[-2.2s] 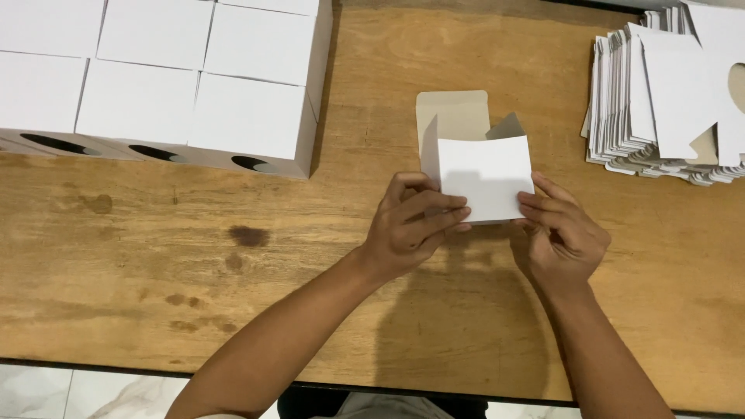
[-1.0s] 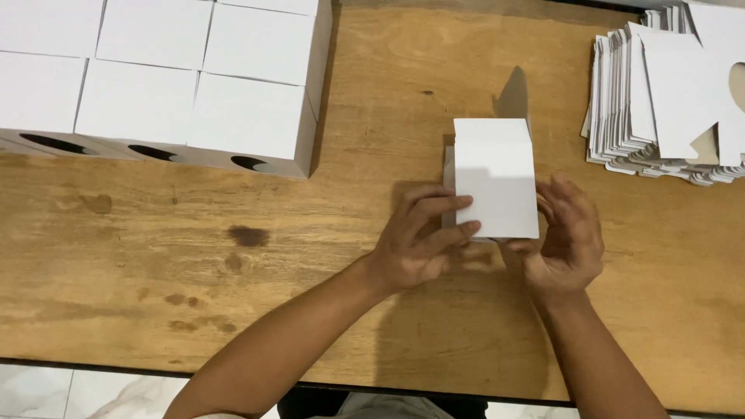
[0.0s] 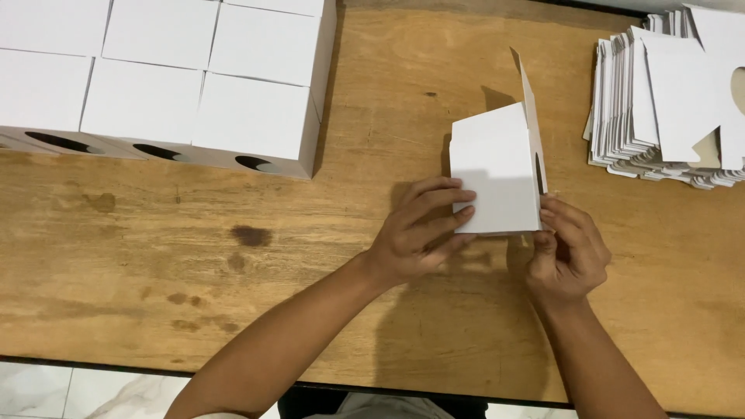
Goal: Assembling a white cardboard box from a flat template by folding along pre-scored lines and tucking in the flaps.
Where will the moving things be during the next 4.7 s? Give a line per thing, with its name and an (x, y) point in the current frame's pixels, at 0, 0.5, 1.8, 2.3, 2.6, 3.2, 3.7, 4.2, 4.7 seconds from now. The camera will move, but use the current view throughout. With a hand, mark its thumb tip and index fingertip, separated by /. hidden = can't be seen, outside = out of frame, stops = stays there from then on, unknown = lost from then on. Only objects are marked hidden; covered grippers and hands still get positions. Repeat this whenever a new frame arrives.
white cardboard box with oval window: (497, 175) (499, 176) (505, 196) (522, 195) (531, 187) (515, 186) (500, 187) (504, 191) (508, 185)
left hand: (475, 236)/(472, 209) (484, 243)/(483, 203) (483, 273)/(463, 178) (474, 247)/(487, 201) (484, 265)/(503, 225) (481, 244)/(490, 212) (494, 232)/(495, 236) (487, 243)/(487, 254) (493, 243)/(500, 247)
right hand: (548, 228)/(544, 216) (497, 227)/(497, 227) (482, 263)/(502, 255) (532, 273)/(577, 230) (522, 240)/(607, 225) (516, 221)/(519, 230) (535, 217)/(528, 231) (526, 234)/(505, 245) (553, 217)/(531, 224)

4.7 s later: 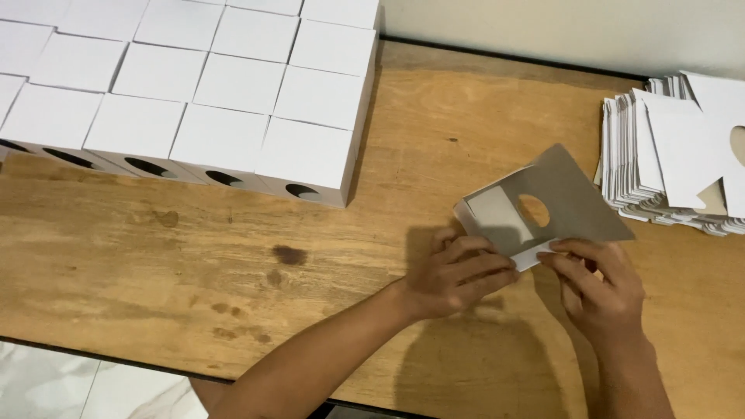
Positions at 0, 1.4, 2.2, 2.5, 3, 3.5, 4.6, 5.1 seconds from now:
white cardboard box with oval window: (524, 219) (507, 223) (509, 216) (502, 229) (496, 222) (493, 221) (499, 229) (501, 226)
left hand: (511, 270)/(516, 272) (514, 294)/(534, 286) (454, 225)/(460, 191) (462, 232)/(462, 215) (485, 273)/(460, 240) (491, 276)/(468, 235) (494, 294)/(472, 251) (494, 292)/(474, 249)
right hand: (566, 250)/(545, 255) (511, 272)/(533, 242) (525, 254)/(548, 229) (517, 271)/(546, 223) (514, 286)/(525, 266) (508, 267)/(510, 255) (515, 276)/(522, 267) (571, 259)/(556, 271)

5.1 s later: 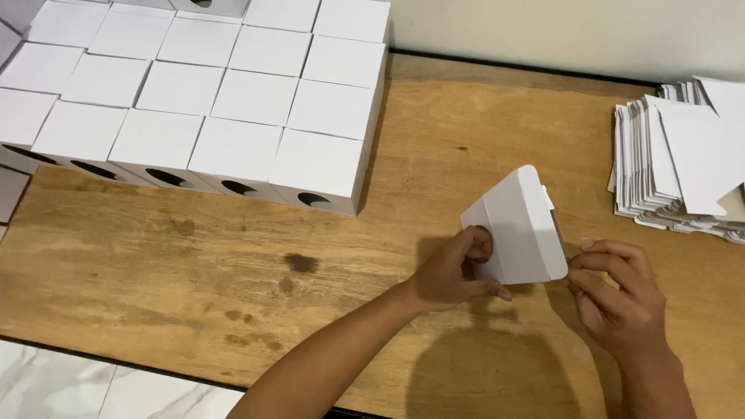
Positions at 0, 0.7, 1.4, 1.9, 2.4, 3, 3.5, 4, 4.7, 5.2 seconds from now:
left hand: (506, 301)/(484, 257) (507, 300)/(483, 256) (506, 293)/(491, 259) (502, 295)/(492, 260) (505, 295)/(493, 262) (507, 296)/(495, 258) (510, 299)/(497, 257) (510, 297)/(498, 267) (514, 290)/(496, 265) (509, 280)/(495, 256)
right hand: (585, 266)/(570, 279) (562, 271)/(552, 287) (521, 289)/(519, 291) (510, 295)/(534, 273) (509, 291)/(529, 296) (506, 287)/(539, 274) (506, 287)/(543, 280) (512, 285)/(543, 254) (519, 278)/(522, 273) (516, 277)/(525, 260)

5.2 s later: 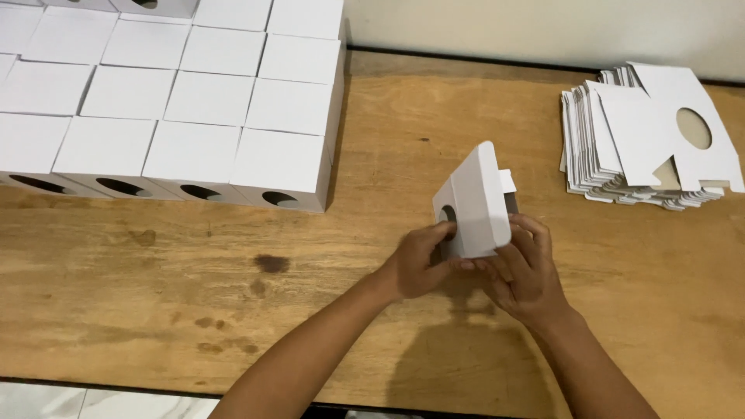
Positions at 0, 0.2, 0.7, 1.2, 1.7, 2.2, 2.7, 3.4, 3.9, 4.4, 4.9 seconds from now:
white cardboard box with oval window: (474, 209) (488, 212) (465, 219) (460, 241) (469, 239) (470, 243) (473, 237) (464, 233) (475, 228) (478, 247) (476, 245)
left hand: (472, 262)/(459, 241) (454, 234)/(463, 200) (449, 229)/(443, 191) (416, 220)/(441, 222) (454, 257)/(456, 215) (467, 254)/(471, 242) (463, 254)/(477, 250) (427, 213)/(451, 211) (446, 233)/(449, 211) (472, 286)/(475, 240) (472, 283)/(465, 225)
right hand: (480, 259)/(487, 243) (479, 263)/(475, 241) (478, 268)/(502, 224) (496, 309)/(485, 246) (489, 260)/(511, 211) (498, 256)/(499, 249) (504, 255)/(499, 253) (464, 277)/(474, 258) (470, 272)/(481, 238) (490, 282)/(494, 239) (488, 283)/(491, 245)

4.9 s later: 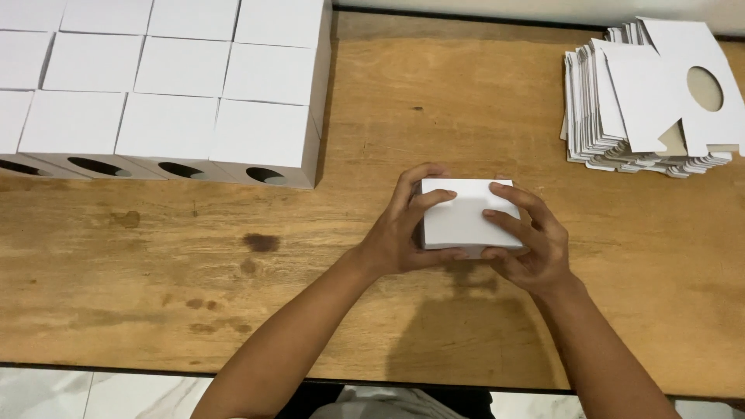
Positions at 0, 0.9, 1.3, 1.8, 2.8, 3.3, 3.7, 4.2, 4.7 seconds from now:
white cardboard box with oval window: (469, 216) (478, 219) (481, 218) (479, 219) (475, 216) (472, 204) (470, 206) (472, 207) (482, 207)
left hand: (465, 256)/(457, 195) (469, 259)/(462, 198) (469, 260)/(468, 200) (468, 272)/(466, 209) (474, 261)/(463, 210) (453, 227)/(449, 194) (458, 235)/(444, 188) (452, 234)/(445, 203) (468, 241)/(450, 179)
right hand: (481, 256)/(485, 216) (491, 254)/(490, 222) (491, 254)/(494, 227) (490, 245)/(488, 235) (487, 243)/(490, 237) (489, 236)/(489, 237) (477, 243)/(478, 241) (473, 233)/(482, 242) (484, 228)/(484, 233)

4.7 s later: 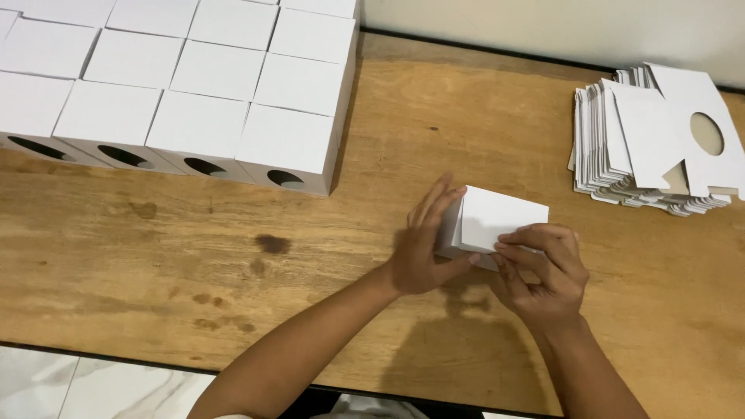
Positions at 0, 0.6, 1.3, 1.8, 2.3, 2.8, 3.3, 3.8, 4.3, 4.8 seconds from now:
white cardboard box with oval window: (494, 226) (499, 233) (500, 230) (500, 228) (500, 229) (498, 228) (492, 219) (468, 199) (466, 200) (451, 189)
left hand: (478, 258)/(465, 197) (484, 275)/(479, 205) (475, 263)/(479, 206) (472, 259)/(477, 205) (471, 258)/(478, 216) (468, 261)/(484, 233) (472, 249)/(489, 238) (466, 243)/(467, 237) (454, 219)/(438, 177) (453, 218)/(431, 166)
right hand: (494, 247)/(495, 251) (500, 251)/(508, 255) (487, 248)/(489, 256) (492, 247)/(491, 257) (484, 251)/(487, 257) (483, 264)/(481, 262) (500, 246)/(491, 254) (484, 268)/(500, 212) (501, 232)/(511, 214) (488, 237)/(519, 212)

